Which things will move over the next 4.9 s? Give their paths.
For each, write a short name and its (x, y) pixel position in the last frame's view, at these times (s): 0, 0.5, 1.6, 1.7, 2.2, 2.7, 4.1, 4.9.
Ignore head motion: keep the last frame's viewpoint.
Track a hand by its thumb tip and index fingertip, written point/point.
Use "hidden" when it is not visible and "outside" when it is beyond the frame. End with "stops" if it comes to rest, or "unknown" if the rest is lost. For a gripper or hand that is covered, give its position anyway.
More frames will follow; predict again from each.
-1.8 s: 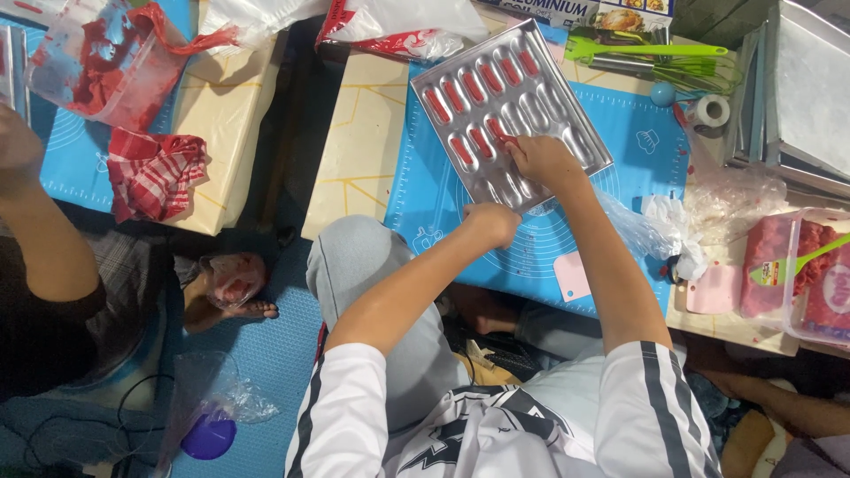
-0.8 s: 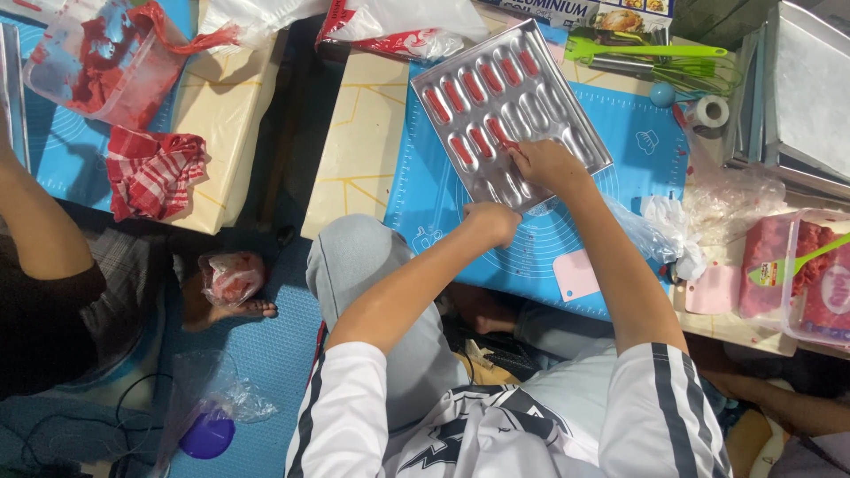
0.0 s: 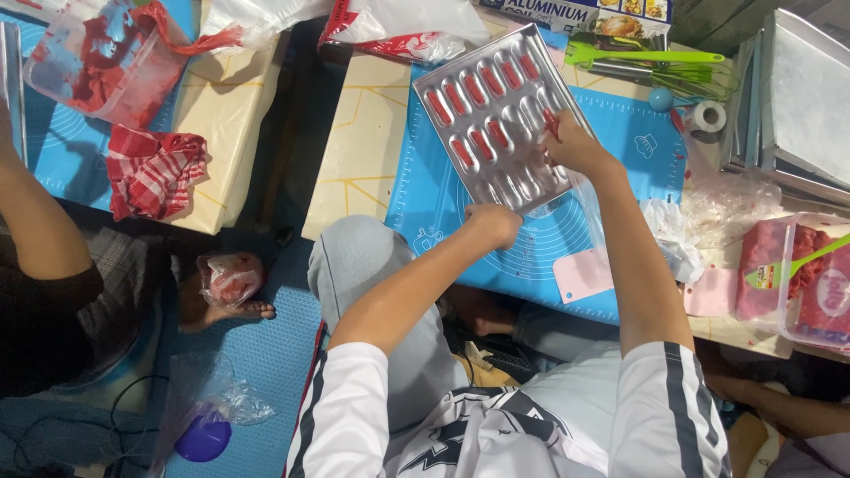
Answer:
clear piping bag with red dough: (584, 199) (556, 217) (612, 203) (612, 204) (610, 199) (609, 199) (614, 204) (619, 206)
right hand: (546, 134)/(548, 129) (557, 100)/(544, 108) (512, 119)/(532, 129) (511, 119)/(532, 129) (507, 119)/(529, 128) (508, 119)/(530, 128) (513, 125)/(534, 135) (511, 129)/(534, 139)

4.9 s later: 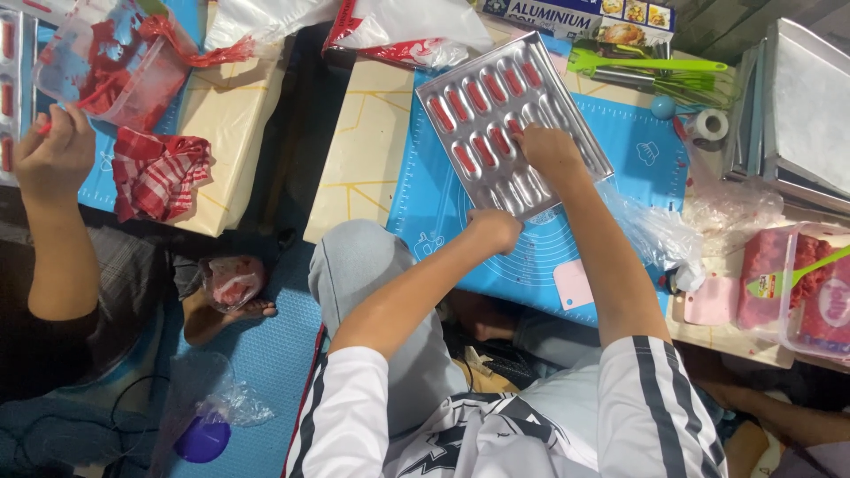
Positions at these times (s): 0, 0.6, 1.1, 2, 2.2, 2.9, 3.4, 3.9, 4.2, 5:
clear piping bag with red dough: (622, 212) (621, 212) (621, 209) (623, 210) (622, 210) (627, 212) (630, 215) (635, 215) (641, 226) (639, 232)
right hand: (515, 134)/(537, 144) (518, 136)/(540, 146) (518, 138)/(540, 148) (519, 137)/(536, 147) (521, 136)/(536, 146) (523, 139)/(536, 147) (526, 143)/(537, 152) (534, 151)/(546, 156) (539, 157)/(542, 139) (542, 163)/(539, 143)

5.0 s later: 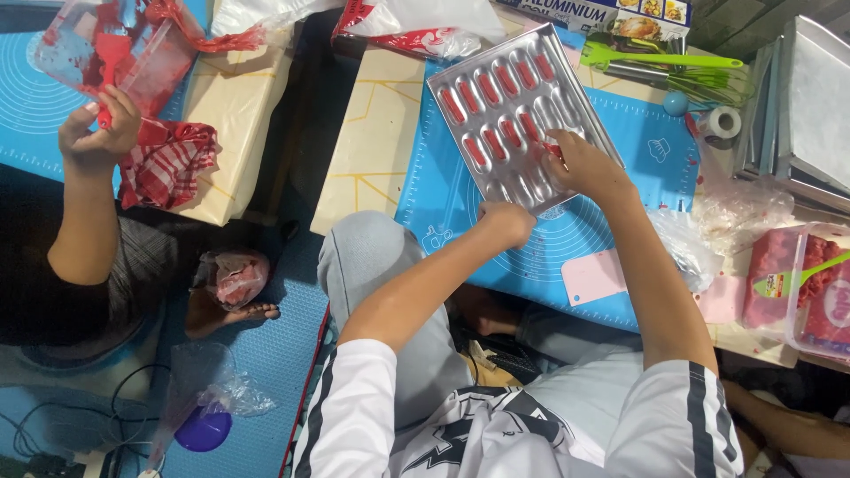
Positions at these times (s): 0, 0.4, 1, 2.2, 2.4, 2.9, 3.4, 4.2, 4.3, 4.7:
clear piping bag with red dough: (660, 226) (643, 226) (680, 273) (780, 344) (780, 344) (780, 344) (671, 336) (650, 322) (647, 320) (668, 322)
pink plastic dough scraper: (594, 278) (594, 278) (594, 278) (593, 282) (643, 268) (678, 280) (571, 293) (642, 236) (626, 221) (603, 208)
left hand: (503, 235)/(510, 238) (503, 234)/(511, 237) (497, 226)/(506, 229) (505, 263)/(518, 254) (504, 261)/(517, 256) (514, 271)/(539, 258) (513, 269)/(552, 250) (510, 275)/(538, 282) (518, 278)/(535, 282) (544, 287)/(529, 267)
right hand: (552, 156)/(550, 135) (588, 161)/(595, 161) (636, 187)/(649, 177) (597, 286)/(595, 277) (682, 277)/(671, 267) (703, 274)/(708, 267) (586, 276)/(582, 273) (647, 232)/(661, 240) (645, 224)/(648, 224) (608, 212)/(610, 200)

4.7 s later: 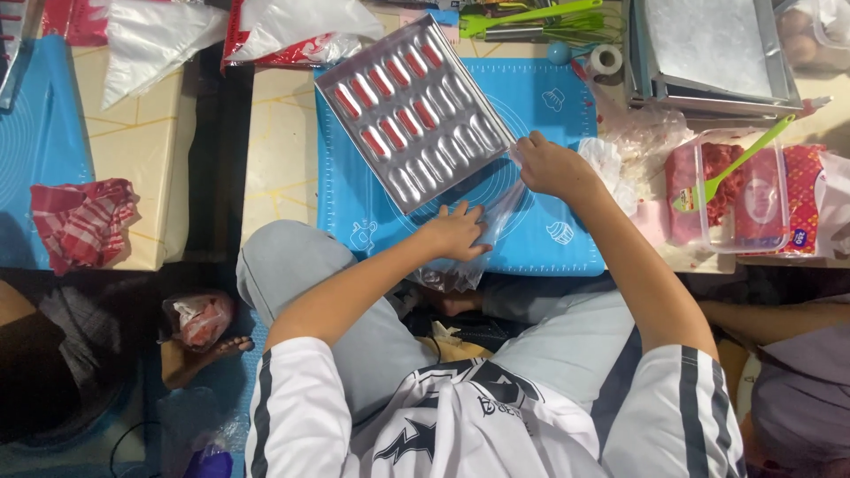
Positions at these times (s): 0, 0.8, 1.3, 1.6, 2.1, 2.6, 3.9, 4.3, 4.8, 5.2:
clear piping bag with red dough: (495, 219) (505, 204) (507, 220) (508, 220) (500, 218) (492, 215) (507, 205) (510, 200) (511, 191) (512, 189)
pink plastic dough scraper: (519, 157) (510, 154) (509, 150) (510, 146) (508, 145) (505, 146) (576, 180) stops
left hand: (489, 245)/(476, 232) (467, 244)/(479, 226) (499, 246)/(495, 237) (503, 236)/(498, 230) (499, 232)/(496, 226) (499, 234)/(499, 227) (497, 242)/(492, 235) (487, 247)/(484, 242) (486, 251)/(489, 245) (485, 254)/(492, 247)
right hand: (526, 159)/(525, 148) (507, 157)/(521, 163) (515, 159)/(520, 157) (517, 157)/(521, 152) (516, 155)/(521, 149) (516, 153)/(516, 143) (539, 168)/(515, 167) (535, 155)/(534, 160) (538, 154)/(542, 158) (539, 153)/(543, 154)

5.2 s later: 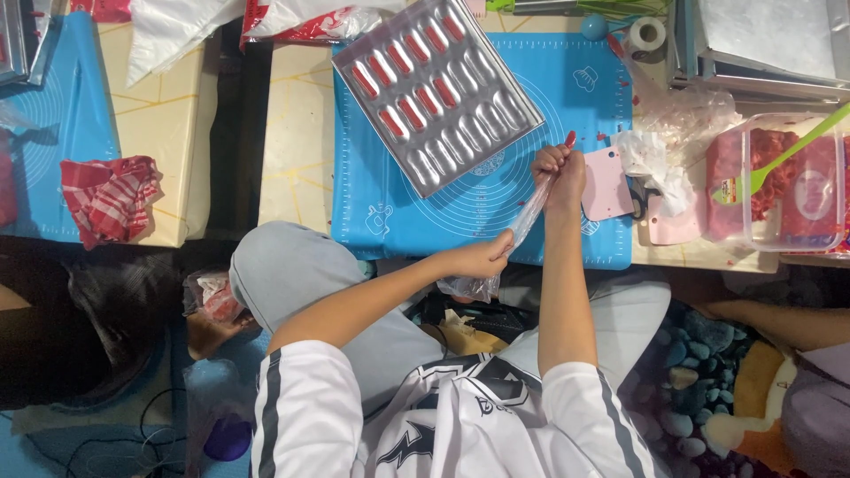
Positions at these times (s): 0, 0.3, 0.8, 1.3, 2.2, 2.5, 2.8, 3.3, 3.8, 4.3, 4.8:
clear piping bag with red dough: (529, 212) (529, 214) (543, 215) (588, 170) (567, 140) (568, 141) (567, 142) (572, 142) (575, 144) (581, 148) (583, 150)
left hand: (501, 256)/(509, 249) (501, 264)/(507, 257) (448, 201)/(456, 181) (458, 199)/(469, 182) (445, 200)/(474, 184) (441, 200)/(474, 182) (442, 201)/(474, 182) (440, 202)/(473, 186) stops
right hand: (565, 151)/(569, 152) (563, 148)/(567, 147) (549, 98)/(543, 123) (482, 83)/(504, 91) (467, 73)/(490, 80) (466, 73)/(490, 81) (466, 75)/(488, 85) (468, 79)/(490, 89) (468, 80)/(492, 91) (474, 83)/(495, 94) (477, 85)/(494, 98)

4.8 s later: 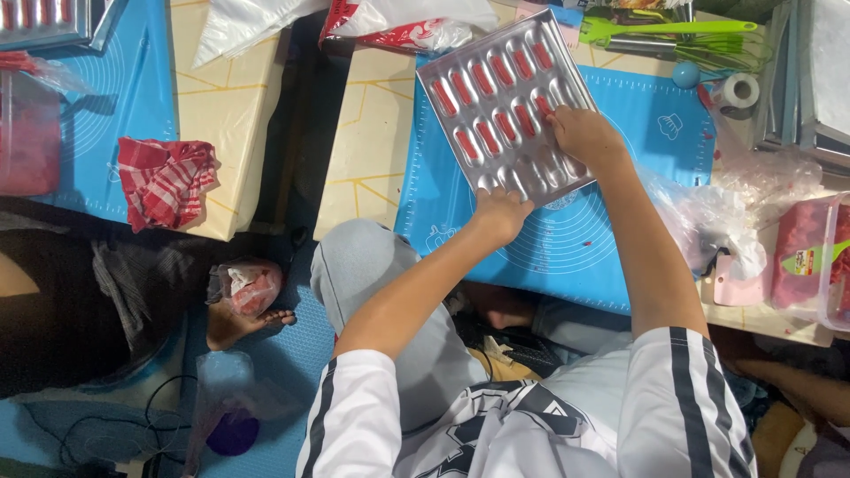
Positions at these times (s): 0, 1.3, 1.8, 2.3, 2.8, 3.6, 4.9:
clear piping bag with red dough: (652, 195) (660, 200) (663, 201) (666, 204) (668, 206) (668, 207) (690, 249)
left hand: (489, 225)/(522, 213) (486, 224)/(520, 211) (488, 224)/(521, 212) (489, 224)/(521, 211) (491, 221)/(522, 211) (494, 219)/(521, 210) (497, 211)/(501, 217)
right hand: (552, 111)/(564, 125) (553, 121)/(564, 131) (553, 113)/(568, 125) (561, 122)/(560, 124) (557, 117)/(567, 117) (555, 124)/(565, 123) (723, 299)/(741, 299)

